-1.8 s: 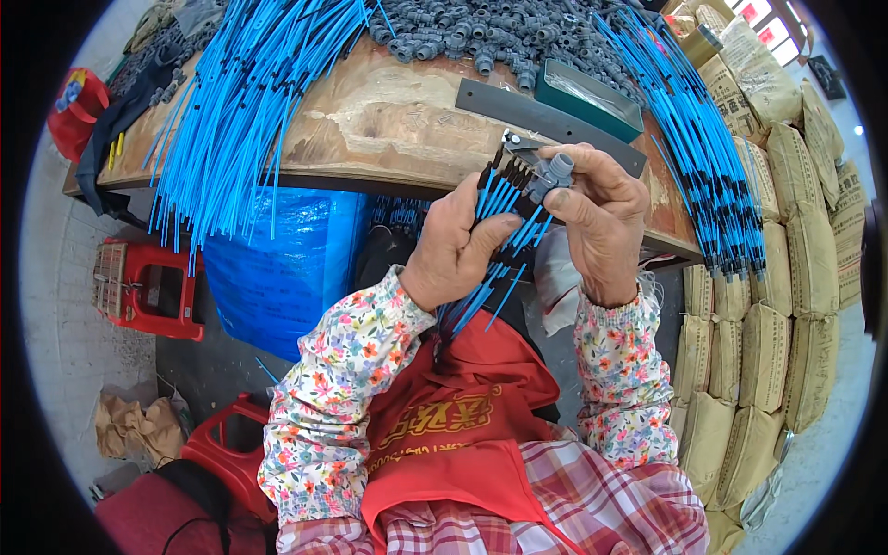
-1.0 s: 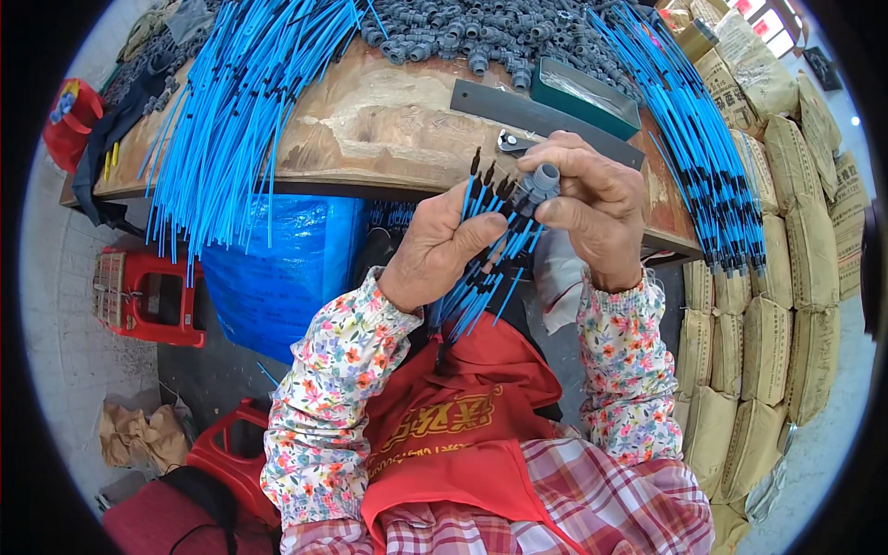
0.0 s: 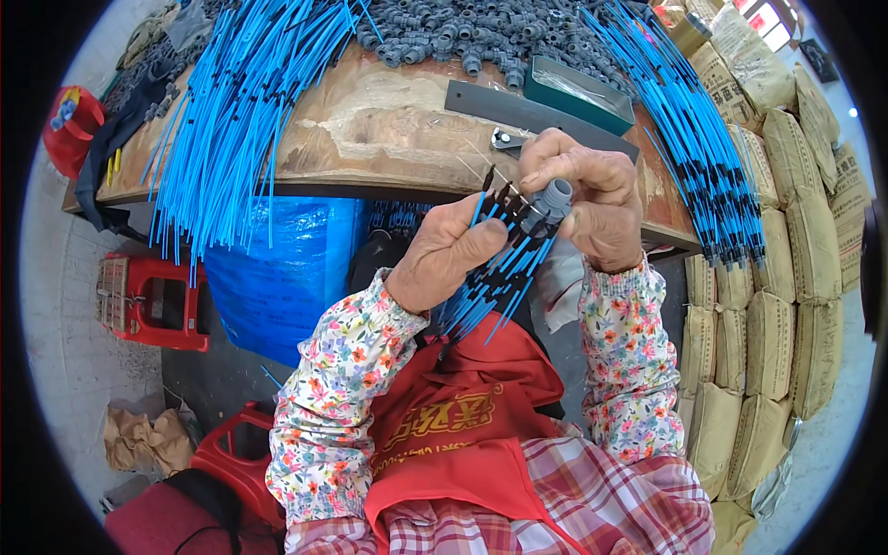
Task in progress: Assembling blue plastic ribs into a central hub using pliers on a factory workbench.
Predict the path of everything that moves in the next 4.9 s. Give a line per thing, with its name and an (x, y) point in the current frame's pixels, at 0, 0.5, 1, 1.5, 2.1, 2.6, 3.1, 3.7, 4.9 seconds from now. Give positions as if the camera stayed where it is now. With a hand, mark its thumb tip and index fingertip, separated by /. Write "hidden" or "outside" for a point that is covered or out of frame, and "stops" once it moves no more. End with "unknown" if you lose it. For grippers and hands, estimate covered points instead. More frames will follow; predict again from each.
blue rib bundle with grey hub: (515, 254) (510, 264) (487, 227) (502, 223) (504, 241) (502, 247) (499, 249) (494, 265) (518, 293)
left hand: (499, 222)/(527, 206) (502, 227)/(528, 236) (464, 201)/(504, 211) (494, 213)/(501, 202) (492, 241)/(487, 207) (490, 243)/(499, 224) (489, 243)/(490, 230) (486, 255)/(488, 232) (508, 287)/(497, 274)
right hand: (555, 247)/(523, 180) (552, 276)/(520, 204) (515, 196)/(518, 102) (509, 207)/(512, 143) (522, 244)/(511, 180) (514, 246)/(503, 194) (494, 241)/(506, 186) (502, 259)/(496, 211) (536, 311)/(525, 245)

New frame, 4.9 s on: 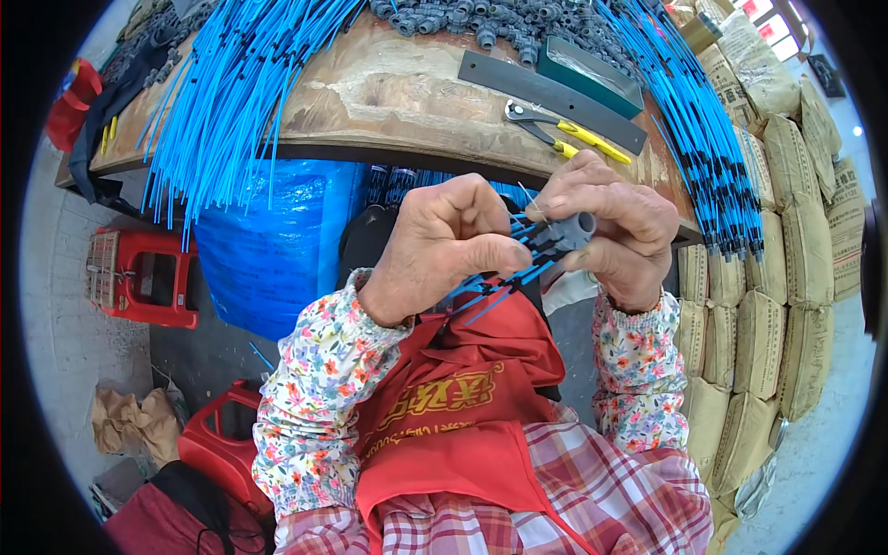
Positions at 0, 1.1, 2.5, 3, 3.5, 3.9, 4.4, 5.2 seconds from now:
blue rib bundle with grey hub: (534, 258) (553, 221) (383, 177) (361, 225) (352, 236) (355, 240) (353, 241) (367, 253)
left hand: (521, 254)/(510, 240) (530, 233)/(520, 228) (421, 188)/(397, 161) (305, 167)/(343, 176) (299, 177)/(344, 186) (302, 196)/(348, 196) (307, 200)/(351, 197) (345, 226)/(356, 204)
right hand: (554, 275)/(546, 206) (616, 226)/(575, 156) (347, 236)/(434, 126) (371, 253)/(381, 188) (375, 256)/(370, 218) (381, 261)/(374, 226) (376, 258)/(374, 237) (389, 259)/(402, 249)

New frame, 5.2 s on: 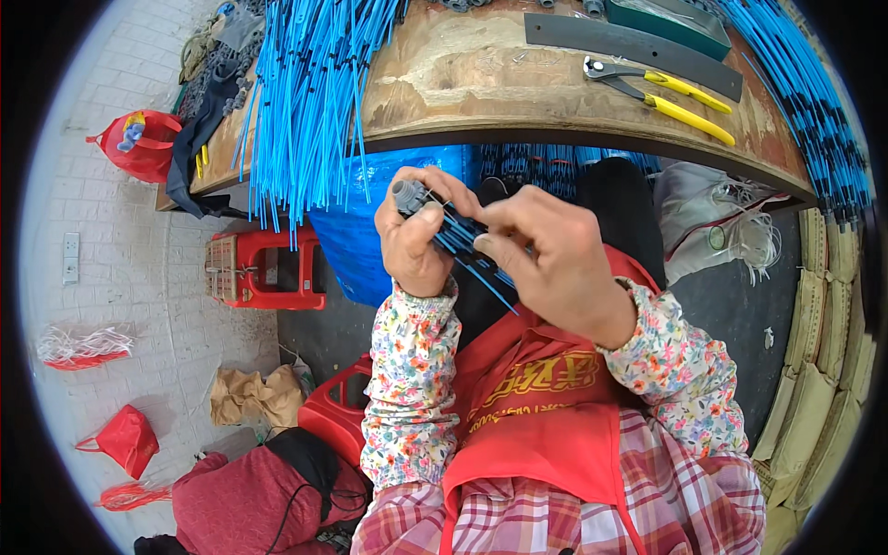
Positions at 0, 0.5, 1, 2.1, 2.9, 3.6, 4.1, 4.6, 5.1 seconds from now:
blue rib bundle with grey hub: (459, 239) (474, 252) (481, 197) (527, 247) (524, 242) (535, 229) (564, 216) (548, 225) (521, 235)
yellow-handled pliers: (649, 89) (649, 89) (649, 89) (588, 308) (611, 282) (615, 267) (653, 253) (638, 272) (599, 274)
left hand: (432, 215)/(445, 191) (452, 218)/(467, 182) (445, 159)/(459, 141) (534, 235)/(571, 223) (538, 218)/(567, 200) (542, 204)/(568, 192) (581, 218)/(595, 200) (564, 232)/(581, 203) (530, 212)/(555, 195)
right hand: (482, 243)/(495, 232) (480, 227)/(496, 221) (592, 137)/(604, 112) (647, 324)/(563, 337) (635, 316)/(621, 296) (647, 341)/(649, 301) (658, 320)/(677, 259) (673, 308)/(665, 285) (620, 355)/(625, 296)

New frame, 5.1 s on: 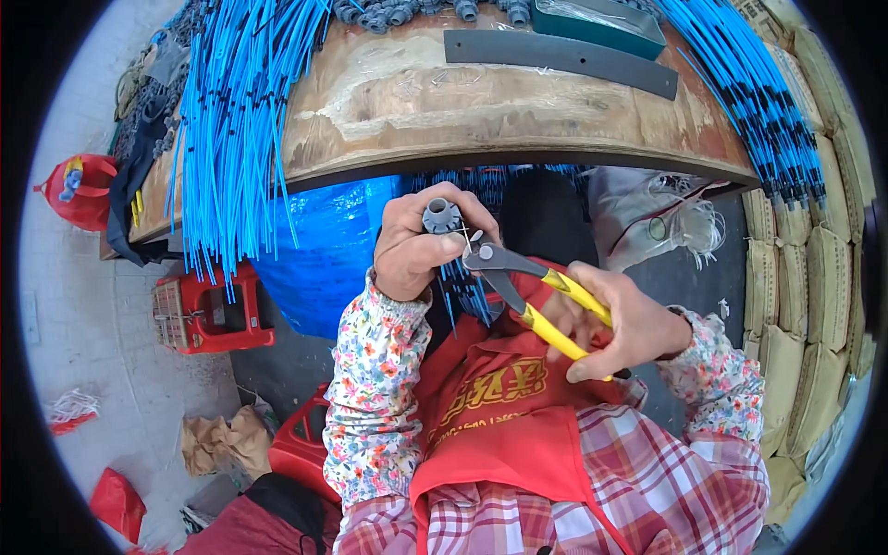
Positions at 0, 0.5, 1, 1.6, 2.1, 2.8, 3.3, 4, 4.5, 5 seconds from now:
blue rib bundle with grey hub: (451, 269) (450, 271) (458, 278) (468, 277) (468, 286) (478, 297) (474, 290) (464, 289) (484, 294) (486, 282)
yellow-handled pliers: (536, 294) (536, 297) (546, 308) (550, 299) (548, 344) (553, 349) (554, 341) (556, 335) (565, 343) (576, 288)
left hand: (456, 247)/(482, 221) (458, 248)/(484, 226) (473, 261)/(491, 235) (479, 251)/(496, 231) (489, 308)/(488, 288) (502, 320)/(494, 303) (500, 312)/(490, 295) (494, 334)/(498, 290) (509, 338)/(516, 288) (519, 310)/(515, 265)
right hand: (568, 370)/(566, 311) (566, 316)/(555, 334) (580, 318)/(566, 343) (576, 327)/(572, 348) (604, 349)/(553, 374) (604, 361)/(560, 378) (578, 375)/(581, 374) (589, 395)/(557, 330) (588, 410)/(571, 381) (602, 313)/(586, 265)

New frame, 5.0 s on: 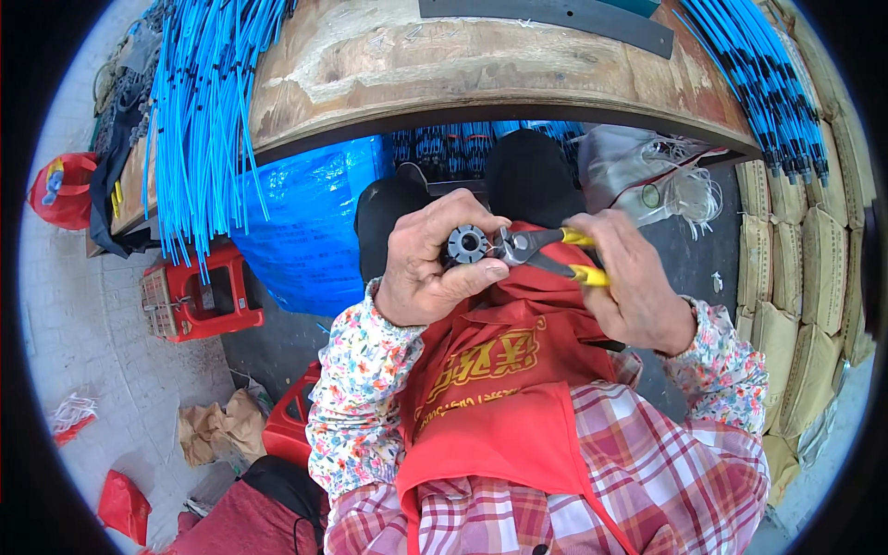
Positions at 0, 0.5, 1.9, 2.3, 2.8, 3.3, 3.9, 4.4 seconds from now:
blue rib bundle with grey hub: (466, 247) (471, 268) (449, 247) (450, 255) (439, 249) (443, 255) (440, 248) (462, 254)
yellow-handled pliers: (566, 254) (557, 331) (551, 278) (545, 304) (536, 307) (539, 312) (545, 285) (565, 276)
left hand: (503, 277)/(498, 228) (495, 316)/(504, 264) (481, 289)/(490, 237) (480, 300)/(486, 254) (457, 293)/(481, 245) (469, 301)/(482, 255) (416, 250)/(471, 240) (452, 228)/(488, 240)
right hand: (595, 282)/(577, 228) (607, 401)/(567, 372) (567, 316)/(573, 291) (576, 372)/(547, 315) (573, 334)/(562, 340) (577, 326)/(566, 351) (571, 319)/(572, 325) (590, 326)/(602, 308)

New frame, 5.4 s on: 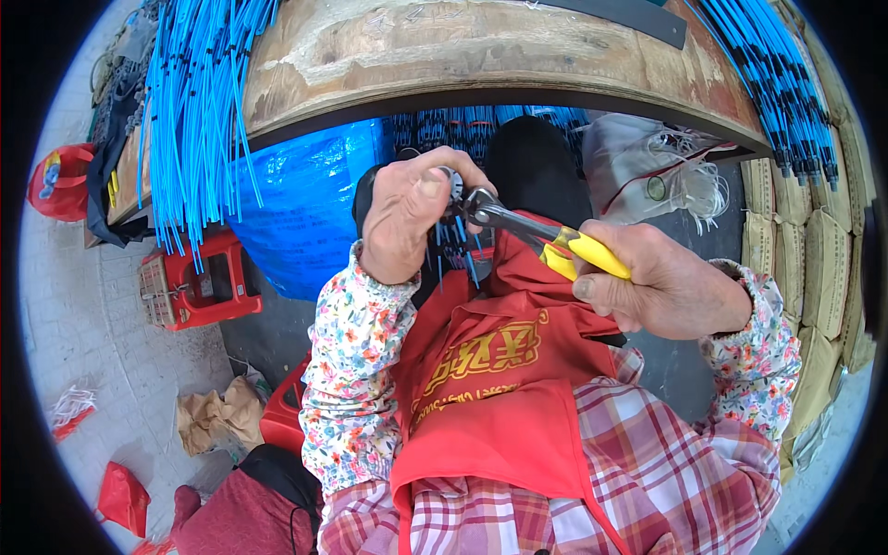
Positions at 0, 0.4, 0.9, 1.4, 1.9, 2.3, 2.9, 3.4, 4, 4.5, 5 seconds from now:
blue rib bundle with grey hub: (454, 222) (460, 217) (406, 209) (242, 238) (499, 254) (658, 204) (499, 212) (399, 229) (359, 267) (366, 262) (355, 295)
yellow-handled pliers: (551, 240) (527, 252) (583, 48) (591, 30) stops
left hand: (435, 166)/(484, 192) (439, 150)/(478, 169) (394, 162)/(383, 149) (44, 261)/(55, 227) (210, 216)/(247, 210) (495, 280)/(500, 285) (494, 239)/(481, 214) (423, 228)/(431, 219) (375, 235)/(401, 248) (392, 253)/(407, 258) (388, 273)/(388, 286)
right hand: (574, 290)/(588, 281) (527, 313)/(547, 282) (621, 106)/(625, 71) (489, 310)/(486, 297) (556, 367)/(578, 163) (598, 219)/(618, 160) (480, 265)/(493, 188) (482, 259)/(475, 164) (444, 303)/(439, 279) (444, 272)/(450, 260) (444, 268)/(461, 261)

